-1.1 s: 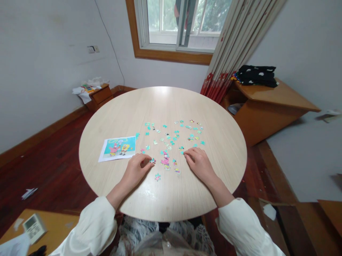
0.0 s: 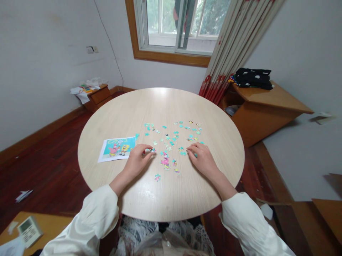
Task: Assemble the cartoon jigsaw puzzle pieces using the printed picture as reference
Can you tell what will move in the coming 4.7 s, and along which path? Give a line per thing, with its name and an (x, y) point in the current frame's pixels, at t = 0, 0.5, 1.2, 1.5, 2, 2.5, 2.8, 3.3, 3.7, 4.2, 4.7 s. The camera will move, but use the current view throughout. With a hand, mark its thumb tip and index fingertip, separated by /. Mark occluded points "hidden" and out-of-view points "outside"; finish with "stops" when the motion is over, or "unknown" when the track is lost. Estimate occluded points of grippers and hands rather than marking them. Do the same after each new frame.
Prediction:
teal and pink patterned puzzle piece: (153, 150) (153, 152) (155, 154) (155, 154) (157, 154) (160, 155) stops
left hand: (153, 152)/(153, 150) (153, 153)/(153, 152) (154, 155)/(154, 154) (154, 156)/(156, 152) (158, 156)/(159, 154) (160, 156)/(159, 155) (160, 157)/(160, 155) (160, 158)/(161, 157) stops
right hand: (189, 150)/(186, 151) (189, 142)/(182, 141) (196, 165)/(191, 165) (208, 183)/(208, 188) (192, 166)/(185, 164) (162, 154)/(157, 156) (162, 155)/(157, 153) (163, 155)/(158, 153) (163, 156)/(157, 154) (164, 156)/(157, 156) (165, 154)/(159, 153)

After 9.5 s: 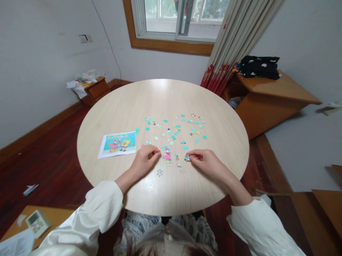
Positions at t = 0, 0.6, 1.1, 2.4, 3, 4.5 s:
pink and teal puzzle piece: (143, 146) (143, 146) (143, 146) (145, 147) (144, 151) (162, 151)
left hand: (159, 152)/(160, 155) (160, 167)/(161, 166) (159, 175)/(160, 174) (145, 149)/(145, 148) (143, 150)/(144, 152) (161, 148)/(159, 147)
right hand: (190, 157)/(184, 157) (190, 158)/(187, 161) (182, 162)/(177, 163) (178, 164)/(172, 166) (177, 165)/(172, 169) (163, 153)/(160, 153)

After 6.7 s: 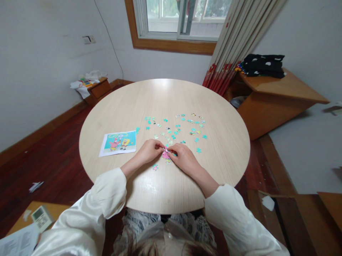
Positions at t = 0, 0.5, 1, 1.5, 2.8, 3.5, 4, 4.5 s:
left hand: (162, 149)/(166, 150) (161, 149)/(166, 150) (163, 150)/(166, 151) (163, 150)/(165, 150) (161, 162)/(166, 155) (159, 159)/(165, 155) (148, 155)/(143, 164) (155, 170)/(157, 164)
right hand: (167, 153)/(166, 151) (168, 153)/(165, 151) (168, 152)/(165, 151) (168, 152)/(166, 152) (174, 154)/(171, 154) (178, 151)/(174, 151) (187, 154)/(182, 155) (181, 155)/(177, 156)

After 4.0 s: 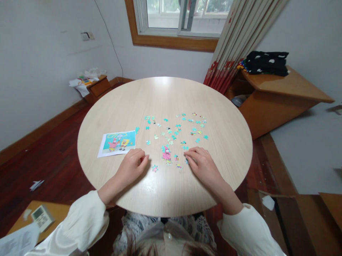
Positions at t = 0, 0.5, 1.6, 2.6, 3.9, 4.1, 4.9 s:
teal puzzle piece with pink tabs: (155, 168) (155, 169) (155, 167) (161, 152) stops
left hand: (148, 156)/(142, 165) (155, 171)/(157, 165) (154, 167)/(155, 167) (158, 150)/(159, 154) stops
right hand: (188, 155)/(182, 156) (182, 157)/(178, 157) (175, 161)/(169, 161) (170, 161)/(164, 159) stops

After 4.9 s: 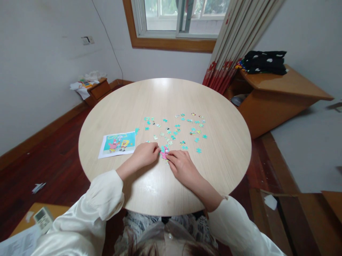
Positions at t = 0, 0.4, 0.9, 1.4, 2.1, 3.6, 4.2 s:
left hand: (158, 148)/(156, 154) (162, 166)/(165, 157) (169, 177)/(170, 157) (169, 178)/(170, 159) (159, 166)/(164, 157) (156, 163)/(162, 159) (156, 161)/(162, 159)
right hand: (169, 161)/(163, 158) (169, 161)/(162, 157) (184, 157)/(179, 154) (178, 159)/(174, 157) (176, 158)/(171, 154) (178, 155)/(174, 156) (178, 152)/(174, 154)

